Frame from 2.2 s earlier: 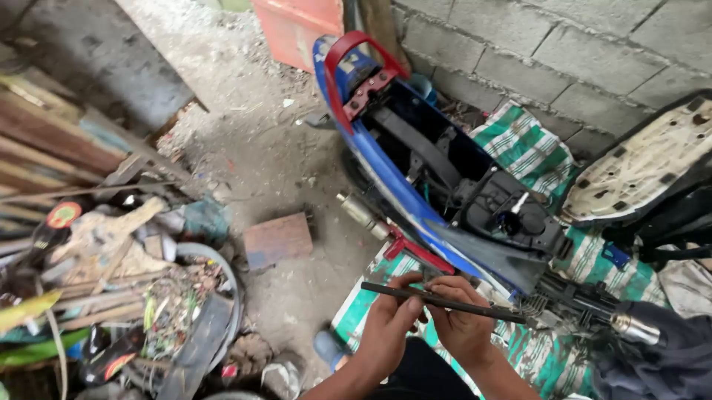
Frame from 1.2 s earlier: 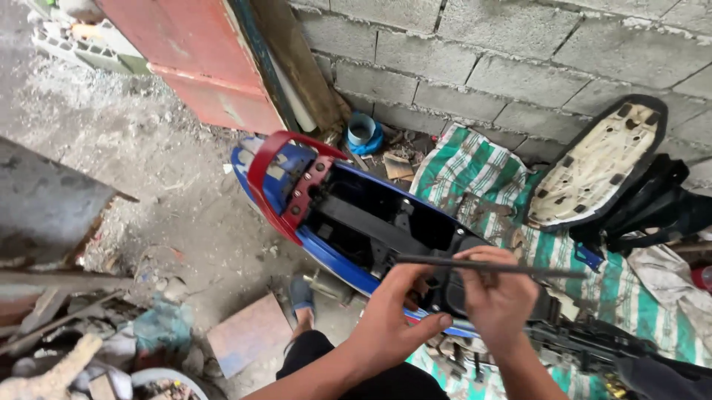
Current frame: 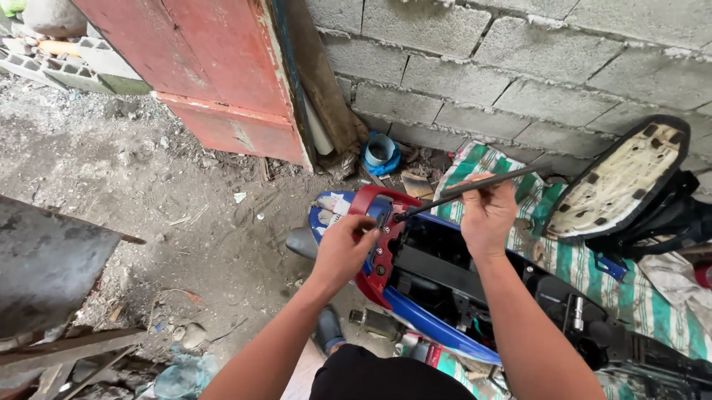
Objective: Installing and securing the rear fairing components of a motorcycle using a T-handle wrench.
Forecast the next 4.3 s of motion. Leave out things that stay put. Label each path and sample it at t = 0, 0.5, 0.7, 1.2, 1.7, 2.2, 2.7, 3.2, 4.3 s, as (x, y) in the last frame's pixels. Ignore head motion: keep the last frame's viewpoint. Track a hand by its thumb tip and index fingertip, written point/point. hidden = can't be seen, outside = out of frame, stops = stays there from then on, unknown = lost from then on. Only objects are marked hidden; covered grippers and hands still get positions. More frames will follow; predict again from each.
black T-handle socket wrench: (462, 193) (459, 178) (464, 176) (463, 176) (458, 178) (462, 172) (463, 177) (467, 178) (466, 208)
left hand: (378, 232)/(375, 223) (437, 209)/(435, 195) (440, 202)/(434, 194) (443, 206)/(434, 191) (445, 209)/(440, 187) (435, 198)/(440, 189) (437, 199)/(434, 192) (438, 201)/(444, 192) (403, 230)/(406, 212)
right hand: (464, 176)/(469, 185) (454, 170)/(459, 174) (452, 172)/(462, 176) (443, 181)/(454, 178) (444, 182)/(451, 176) (442, 183)/(446, 174) (444, 185)/(445, 173) (449, 189)/(455, 170) (453, 211)/(454, 207)

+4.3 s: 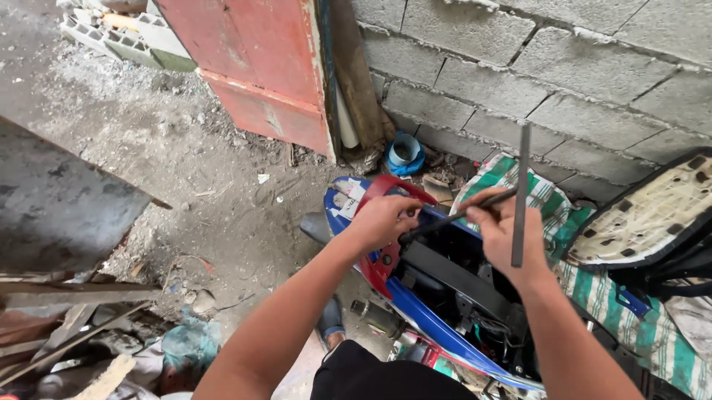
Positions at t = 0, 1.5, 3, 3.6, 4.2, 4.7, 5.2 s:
black T-handle socket wrench: (481, 207) (447, 227) (460, 232) stops
left hand: (416, 222)/(421, 206) (436, 245)/(432, 238) (436, 253)/(439, 241) (438, 255)/(431, 244) (440, 259)/(436, 240) (436, 252)/(436, 247) (441, 258)/(442, 240)
right hand: (467, 206)/(468, 202) (428, 243)/(430, 242) (443, 242)/(451, 242) (434, 235)/(450, 235) (431, 243)/(445, 240) (446, 254)/(443, 234) (470, 252)/(467, 205)

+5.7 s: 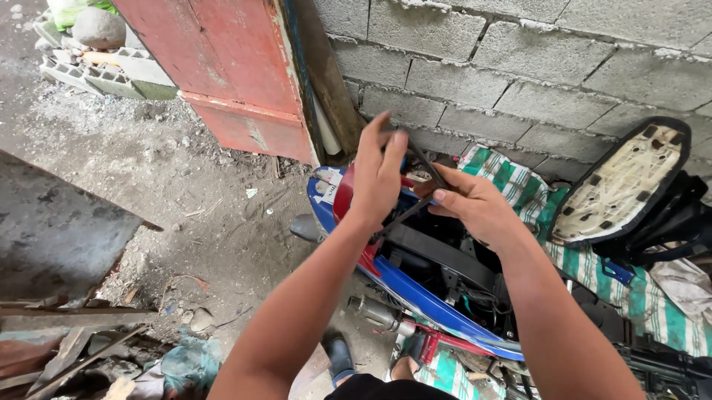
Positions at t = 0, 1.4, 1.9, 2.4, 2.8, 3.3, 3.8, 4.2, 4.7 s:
black T-handle socket wrench: (423, 200) (461, 160) (466, 161) (444, 146) (456, 131) (459, 138) (438, 140) (437, 144) (452, 153)
left hand: (403, 134)/(389, 110) (430, 195)/(443, 173) (436, 185)/(436, 177) (416, 162)/(419, 137) (446, 76)/(441, 72) (454, 98)/(477, 88) (446, 108)/(466, 103) (440, 110)/(459, 105) (391, 137)/(394, 138)
right hand: (435, 193)/(432, 165) (475, 145)/(472, 129) (469, 155)/(462, 138) (454, 152)/(438, 128) (454, 139)/(447, 126) (454, 130)/(442, 126) (430, 135)/(431, 131) (421, 147)/(425, 132) (448, 150)/(446, 143)

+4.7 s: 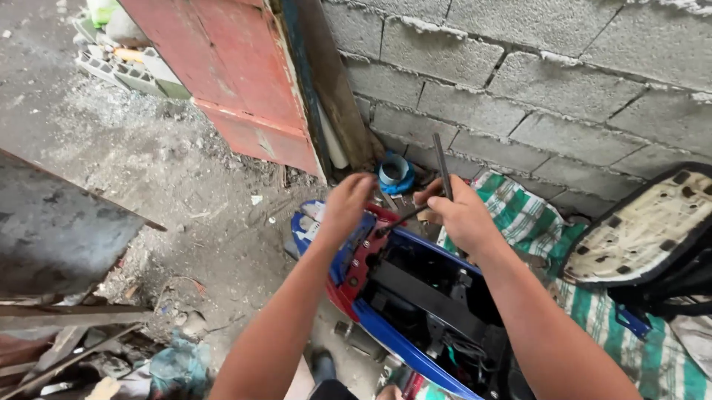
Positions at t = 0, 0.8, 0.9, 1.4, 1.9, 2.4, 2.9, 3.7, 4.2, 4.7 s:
black T-handle socket wrench: (432, 202) (456, 203) (453, 204) (449, 208) (606, 253) outside outside (502, 375) (508, 359) (508, 359)
left hand: (370, 179)/(376, 177) (472, 147)/(477, 120) (460, 149)/(477, 121) (469, 133)/(461, 116) (375, 239)/(382, 240) (520, 384)/(516, 391) (539, 373)/(538, 381) (501, 341)/(495, 344) (497, 353)/(491, 341) (384, 365)/(385, 361)
right hand: (427, 198)/(426, 191) (438, 203)/(439, 191) (435, 203)/(435, 190) (437, 211)/(440, 203) (635, 271)/(626, 265) outside outside outside outside (555, 346)/(576, 367)

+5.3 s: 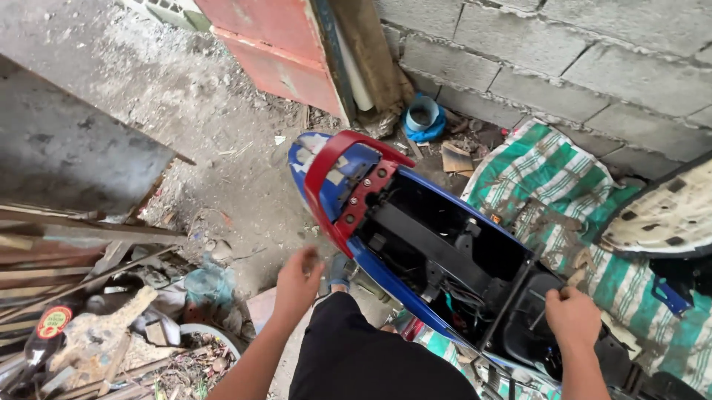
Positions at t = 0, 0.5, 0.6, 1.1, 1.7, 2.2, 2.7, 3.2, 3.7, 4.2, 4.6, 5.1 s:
L-shaped Allen key: (541, 308) (377, 213) (366, 205) (364, 204) (364, 207) (365, 220) (340, 228) (368, 196) (377, 176) (378, 189) (365, 203) (374, 183)
left hand: (322, 264)/(317, 249) (333, 210)/(313, 177) stops
right hand: (556, 292)/(558, 310) (379, 213)/(374, 208) (368, 208)/(364, 205) (368, 206)/(362, 202) (363, 211)/(363, 204) (358, 226)/(367, 223) (341, 222)/(344, 228) (369, 200)/(369, 194) (374, 180)/(372, 180) (376, 190)/(376, 188) (363, 196)/(366, 197) (374, 181)/(371, 180)

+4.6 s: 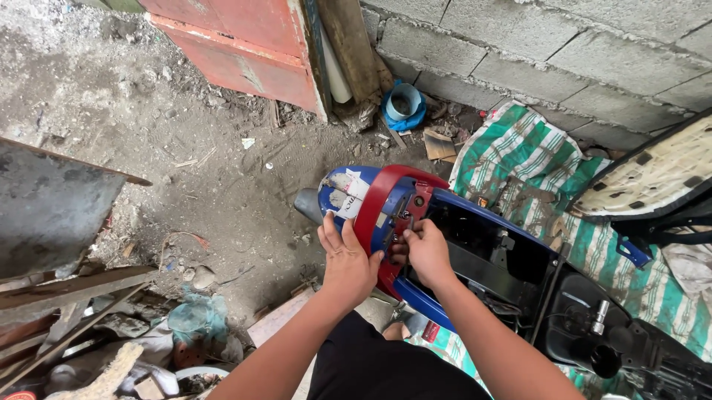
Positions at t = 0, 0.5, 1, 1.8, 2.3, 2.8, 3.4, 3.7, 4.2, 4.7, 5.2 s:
L-shaped Allen key: (407, 234) (417, 214) (417, 207) (409, 237) (409, 237) (407, 232) (400, 255) (395, 275) (400, 265) (435, 217) (421, 240)
left hand: (382, 256)/(352, 220) (382, 257)/(353, 220) (389, 261)/(321, 221) stops
right hand: (407, 230)/(406, 228) (420, 214)/(412, 210) (422, 210)/(415, 209) (408, 221)/(413, 217) (417, 238)/(407, 230) (411, 235)/(401, 236) (389, 251)/(395, 239) (394, 250)/(403, 243) (410, 241)/(409, 233) (425, 227)/(424, 221) (417, 241)/(413, 234)

